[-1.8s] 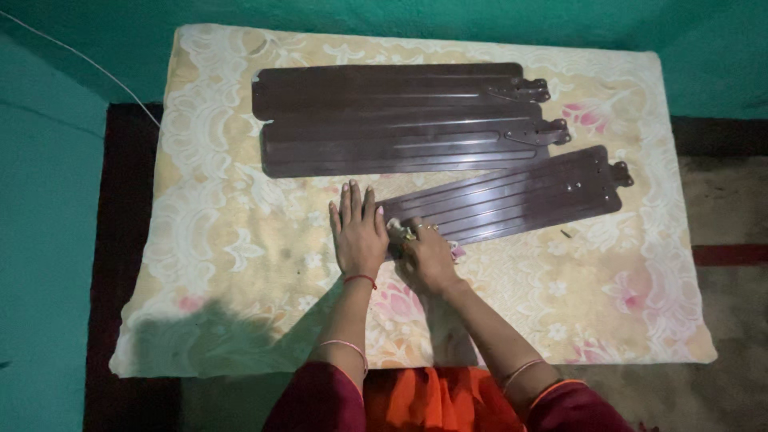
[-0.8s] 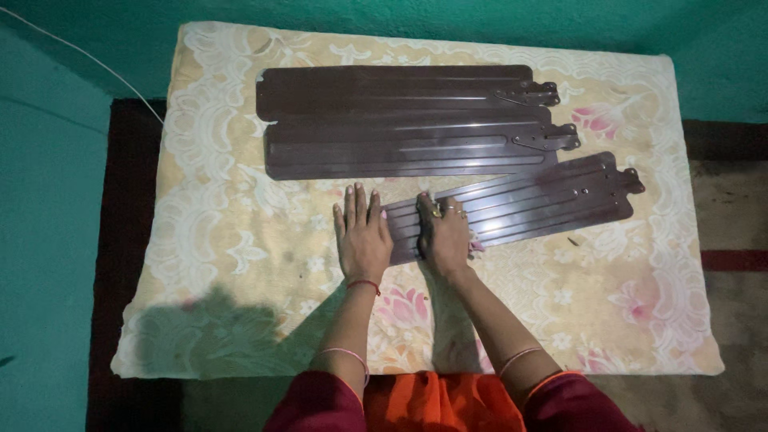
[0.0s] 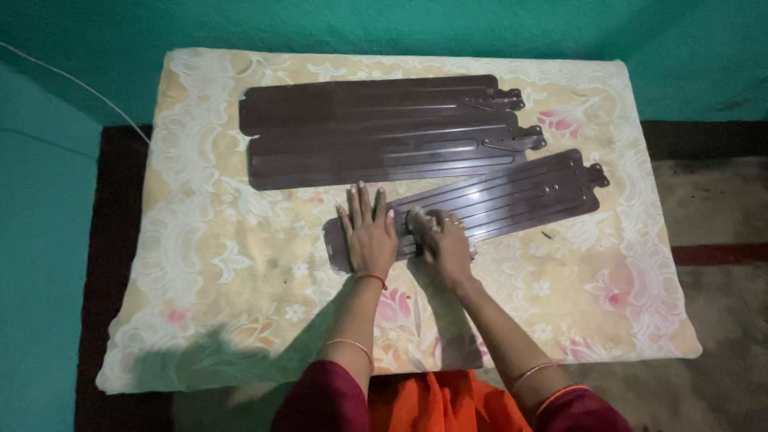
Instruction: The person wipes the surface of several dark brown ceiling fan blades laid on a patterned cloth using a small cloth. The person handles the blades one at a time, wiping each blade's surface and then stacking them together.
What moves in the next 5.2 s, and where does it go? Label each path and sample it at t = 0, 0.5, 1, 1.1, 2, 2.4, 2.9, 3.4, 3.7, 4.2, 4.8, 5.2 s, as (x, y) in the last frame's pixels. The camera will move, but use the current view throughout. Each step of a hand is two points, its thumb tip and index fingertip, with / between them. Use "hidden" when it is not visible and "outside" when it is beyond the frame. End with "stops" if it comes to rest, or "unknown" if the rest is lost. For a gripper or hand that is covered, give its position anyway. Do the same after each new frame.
small pink and white wiping cloth: (434, 230) (437, 234) (456, 227) (457, 226) (451, 223) (445, 226) (464, 232) (454, 239) (482, 249) (470, 250) (478, 249) (487, 252)
left hand: (391, 213)/(381, 188) (392, 214)/(384, 189) (390, 213)/(384, 190) (391, 213)/(384, 188) (393, 212)/(385, 188) (392, 213)/(386, 190) (394, 212)/(388, 189) (393, 213)/(389, 189) (392, 213)/(388, 189) (394, 211)/(390, 189) (412, 212)/(395, 187) (415, 212)/(399, 185)
right hand: (428, 243)/(425, 216) (417, 242)/(414, 208) (446, 219)/(450, 202) (437, 227)/(444, 208) (433, 228)/(435, 189) (420, 233)/(418, 194) (442, 235)/(442, 202) (429, 248)/(420, 224) (446, 234)/(448, 212) (428, 252)/(422, 222) (454, 260)/(440, 226) (454, 259)/(453, 218)

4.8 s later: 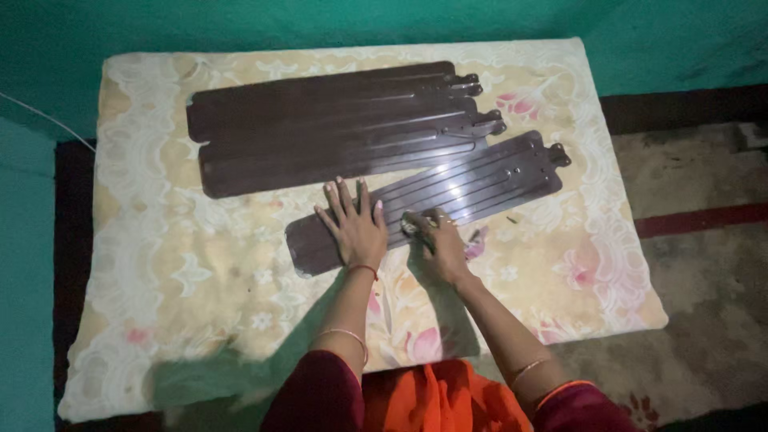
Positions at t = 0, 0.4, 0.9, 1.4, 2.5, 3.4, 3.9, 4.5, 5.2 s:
small pink and white wiping cloth: (448, 236) (456, 238) (458, 229) (452, 226) (450, 212) (472, 200) (459, 203) (482, 211) (466, 215)
right hand: (426, 249)/(409, 216) (426, 248)/(421, 207) (430, 231)/(426, 201) (419, 228)/(415, 190) (416, 211)/(408, 180) (444, 203)/(439, 164) (425, 210)/(414, 174) (451, 184)/(460, 186) (450, 227)/(438, 197)

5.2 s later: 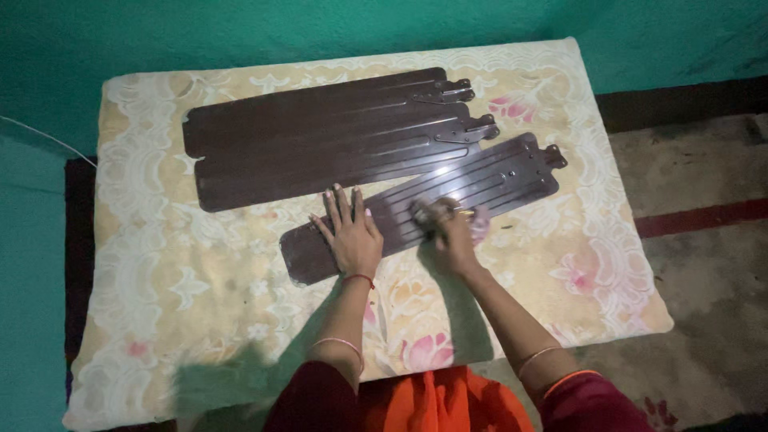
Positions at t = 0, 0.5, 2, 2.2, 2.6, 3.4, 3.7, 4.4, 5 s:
dark brown ceiling fan blade: (424, 210) (419, 215) (418, 214) (420, 214) (421, 214) (422, 214) (421, 213) (417, 228) (414, 223)
small pink and white wiping cloth: (456, 218) (474, 226) (475, 207) (463, 207) (494, 202) (489, 193) (487, 190) (500, 224) (503, 221)
left hand: (367, 212)/(356, 185) (399, 213)/(392, 183) (397, 212)/(393, 183) (398, 212)/(394, 184) (398, 213)/(395, 184) (399, 214)/(394, 185) (400, 213)/(394, 185) (428, 214)/(416, 186) (431, 211)/(421, 181)
right hand: (440, 231)/(426, 201) (441, 228)/(442, 192) (439, 206)/(434, 169) (428, 216)/(416, 181) (463, 201)/(458, 166) (455, 197)/(444, 163) (454, 204)/(435, 169) (464, 228)/(452, 209) (461, 226)/(453, 192)

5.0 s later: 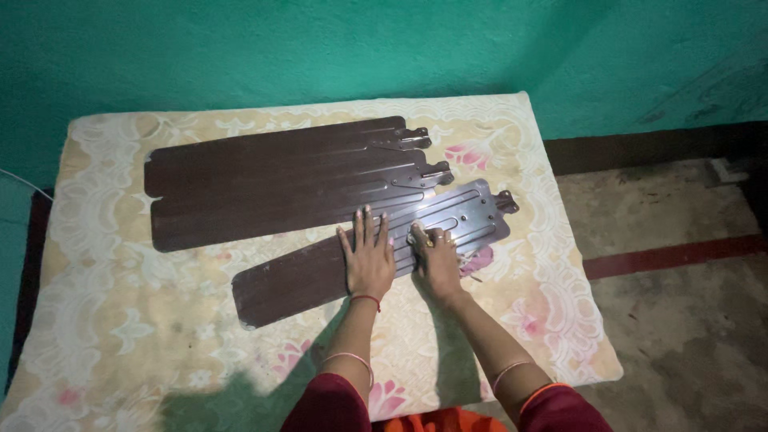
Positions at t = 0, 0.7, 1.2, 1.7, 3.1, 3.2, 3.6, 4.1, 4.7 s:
small pink and white wiping cloth: (458, 252) (462, 252) (460, 258) (466, 243) (477, 236) (470, 232) (477, 226) (449, 238) (488, 231)
left hand: (392, 241)/(384, 213) (389, 239)/(383, 211) (392, 239)/(384, 211) (394, 237)/(385, 212) (396, 235)/(390, 209) (396, 236)/(389, 209) (395, 234)/(389, 209) (398, 232)/(390, 209) (414, 228)/(407, 203)
right hand: (420, 256)/(413, 224) (426, 266)/(414, 236) (423, 267)/(418, 234) (443, 256)/(435, 222) (445, 240)/(440, 203) (443, 239)/(430, 205) (441, 226)/(441, 189) (412, 242)/(405, 217) (466, 230)/(458, 201)

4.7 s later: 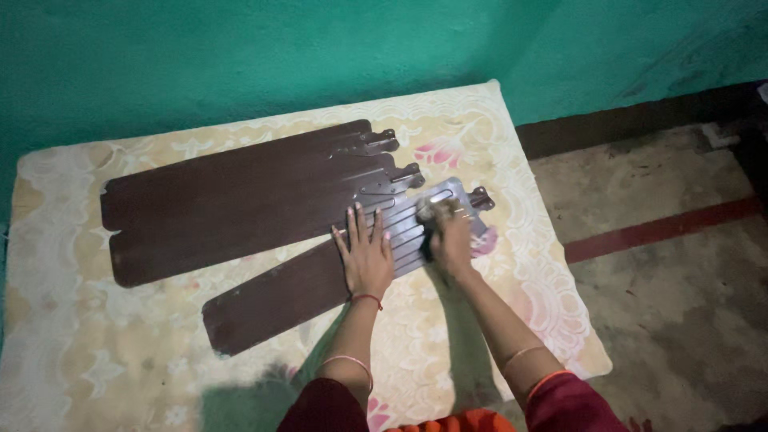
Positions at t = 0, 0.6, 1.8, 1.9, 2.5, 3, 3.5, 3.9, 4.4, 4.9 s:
small pink and white wiping cloth: (463, 230) (464, 227) (480, 214) (477, 212) (460, 220) (476, 216) (485, 209) (502, 217) (461, 243) (469, 250)
right hand: (441, 231)/(430, 202) (427, 230)/(423, 194) (447, 208)/(445, 181) (445, 216)/(440, 183) (431, 234)/(408, 207) (456, 231)/(434, 210) (470, 217)/(446, 194) (471, 233)/(456, 207) (447, 243)/(433, 225) (433, 245)/(436, 213)

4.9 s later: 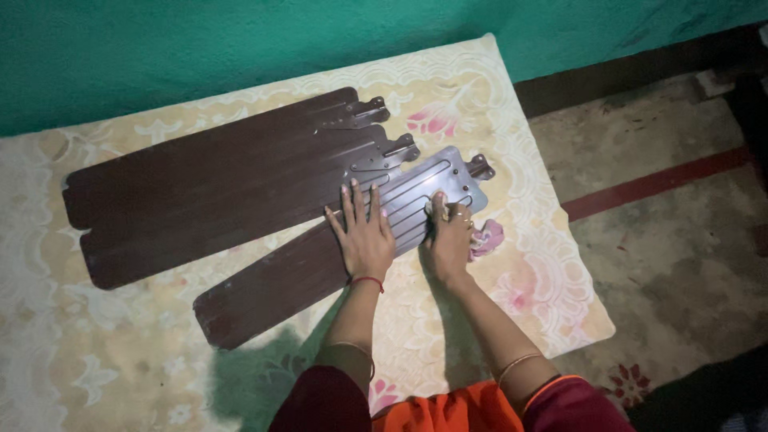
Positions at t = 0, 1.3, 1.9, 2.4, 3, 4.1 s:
dark brown ceiling fan blade: (346, 246) (354, 243) (352, 246) (346, 247) (333, 253) (349, 263)
small pink and white wiping cloth: (470, 228) (449, 205) (411, 224) (375, 243) (362, 251) (391, 246)
left hand: (384, 212)/(373, 184) (379, 209)/(365, 187) (328, 235)/(310, 210) (264, 258)/(240, 235) (189, 302)/(196, 310) (170, 326)/(216, 292)
right hand: (432, 224)/(435, 190) (411, 204)/(407, 172) (373, 231)/(367, 192) (339, 248)/(327, 211) (324, 252)/(310, 219) (350, 235)/(347, 213)

